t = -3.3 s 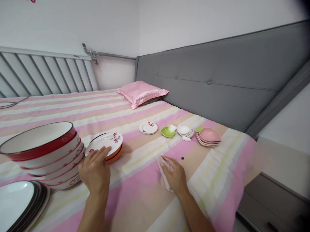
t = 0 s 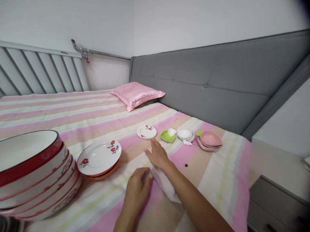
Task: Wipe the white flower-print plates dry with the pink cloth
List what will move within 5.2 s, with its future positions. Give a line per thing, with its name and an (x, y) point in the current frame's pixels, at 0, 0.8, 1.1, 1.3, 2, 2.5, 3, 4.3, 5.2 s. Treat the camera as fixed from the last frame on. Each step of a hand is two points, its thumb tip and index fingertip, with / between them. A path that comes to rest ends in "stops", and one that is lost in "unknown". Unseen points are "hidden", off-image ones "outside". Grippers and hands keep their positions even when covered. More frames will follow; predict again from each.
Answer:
white flower-print plate: (147, 131) (147, 131) (148, 133) (148, 134) (147, 135) (138, 173) (137, 170) (158, 179) (157, 179)
pale pink cloth: (164, 182) (159, 180) (159, 181) (159, 181) (162, 185) (162, 185) (164, 171) (157, 178) (165, 171)
left hand: (151, 175)/(151, 170) (149, 175)/(150, 170) (149, 175)/(150, 170) (149, 175)/(150, 169) (138, 165)/(137, 164) (128, 164)/(135, 159) (121, 165)/(132, 157) (147, 169)/(155, 167) (149, 167)/(157, 162)
right hand: (146, 149)/(151, 139) (144, 144)/(144, 138) (146, 143)/(145, 137) (148, 142)/(145, 139) (149, 143)/(145, 141) (145, 187)/(141, 175) (168, 173)/(160, 161) (156, 183)/(149, 171) (163, 170)/(158, 164)

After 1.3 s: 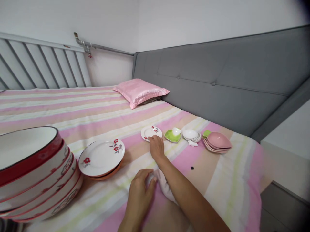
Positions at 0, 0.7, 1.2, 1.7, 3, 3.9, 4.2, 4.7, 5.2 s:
white flower-print plate: (152, 133) (151, 134) (143, 175) (142, 172) (164, 182) (163, 182) (168, 184) (166, 187) (161, 179)
pale pink cloth: (164, 184) (167, 189) (167, 189) (169, 173) (163, 181) (171, 174) (174, 168) (175, 173) (171, 167)
left hand: (155, 178)/(155, 171) (142, 166)/(141, 165) (132, 165)/(139, 160) (124, 166)/(137, 157) (152, 171)/(161, 170) (154, 169)/(163, 164) (160, 170)/(166, 164) (157, 171)/(164, 162) (152, 170)/(159, 159)
right hand: (152, 141)/(148, 138) (154, 143)/(149, 140) (151, 191)/(146, 178) (175, 176)/(166, 163) (163, 188)/(155, 174) (169, 173)/(164, 166) (172, 168)/(168, 157) (163, 176)/(156, 166) (172, 168)/(165, 155)

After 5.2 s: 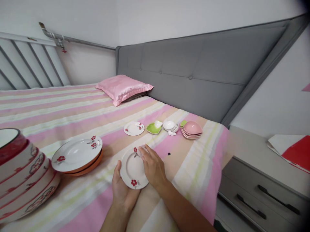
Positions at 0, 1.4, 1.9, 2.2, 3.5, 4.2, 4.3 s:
pale pink cloth: (145, 157) (143, 165) (145, 161) (143, 162) (145, 161) (139, 171) (138, 171)
right hand: (145, 157)/(139, 147) (135, 168)/(127, 164) (143, 158)/(138, 152) (141, 162)/(138, 157) (143, 160)/(139, 155) (137, 173)/(131, 168) (137, 171)/(132, 166)

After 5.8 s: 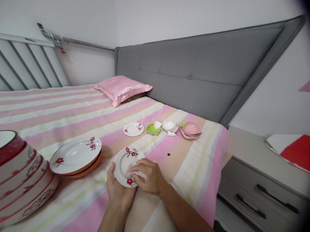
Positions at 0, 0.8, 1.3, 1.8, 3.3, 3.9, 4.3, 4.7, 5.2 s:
white flower-print plate: (130, 167) (138, 169) (129, 166) (137, 169) (130, 167) (138, 170) (134, 168) (128, 166) (135, 169)
pale pink cloth: (140, 173) (148, 162) (141, 170) (140, 170) (139, 173) (145, 164) (147, 162) (141, 169) (140, 171)
left hand: (117, 163)/(128, 152) (128, 162)/(137, 153) (116, 163)/(127, 152) (126, 163)/(136, 156) (118, 163)/(129, 153) (129, 163)/(138, 155) (123, 163)/(133, 152) (115, 163)/(127, 152) (126, 163)/(135, 155)
right hand: (135, 175)/(130, 172) (146, 159)/(142, 154) (137, 171)/(133, 166) (136, 169)/(132, 165) (134, 174)/(130, 170) (140, 163)/(137, 158) (143, 159)/(140, 155) (137, 169)/(133, 165) (135, 171)/(131, 167)

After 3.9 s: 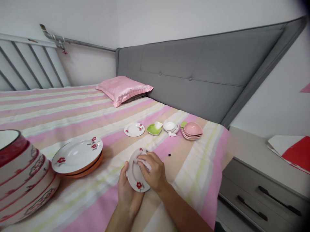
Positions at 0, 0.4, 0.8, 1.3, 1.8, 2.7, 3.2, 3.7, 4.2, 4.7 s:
white flower-print plate: (139, 170) (135, 168) (130, 166) (137, 169) (139, 170) (132, 167) (139, 170) (137, 169) (130, 166) (137, 169)
pale pink cloth: (146, 164) (148, 162) (142, 169) (141, 171) (148, 164) (140, 170) (144, 168) (148, 163) (143, 167) (141, 171)
left hand: (130, 163)/(139, 155) (124, 162)/(134, 152) (117, 163)/(128, 152) (127, 163)/(136, 155) (131, 162)/(139, 153) (121, 162)/(131, 152) (130, 163)/(139, 156) (128, 162)/(138, 153) (118, 162)/(129, 151) (127, 162)/(137, 156)
right hand: (142, 163)/(138, 158) (145, 160)/(141, 155) (138, 169)/(134, 165) (137, 171)/(132, 167) (144, 160)/(140, 155) (137, 171)/(132, 167) (139, 167)/(135, 162) (145, 159)/(142, 155) (139, 167)/(135, 163) (137, 170)/(133, 166)

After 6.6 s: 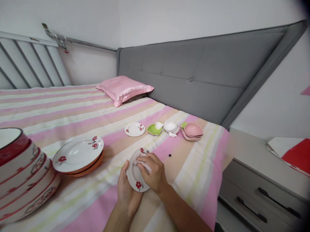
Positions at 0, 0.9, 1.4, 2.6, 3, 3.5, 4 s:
white flower-print plate: (139, 169) (132, 166) (136, 168) (131, 166) (126, 164) (130, 164) (134, 166)
pale pink cloth: (145, 166) (145, 164) (140, 170) (146, 163) (150, 163) (155, 162) (153, 170)
left hand: (131, 162)/(140, 155) (121, 161)/(131, 151) (125, 161)/(136, 154) (119, 161)/(127, 150) (112, 161)/(118, 150) (112, 162)/(119, 150) (121, 161)/(128, 150)
right hand: (141, 164)/(137, 159) (142, 164)/(138, 160) (137, 170)/(133, 166) (143, 162)/(141, 157) (154, 155)/(153, 144) (158, 154)/(161, 143) (159, 154)/(155, 145)

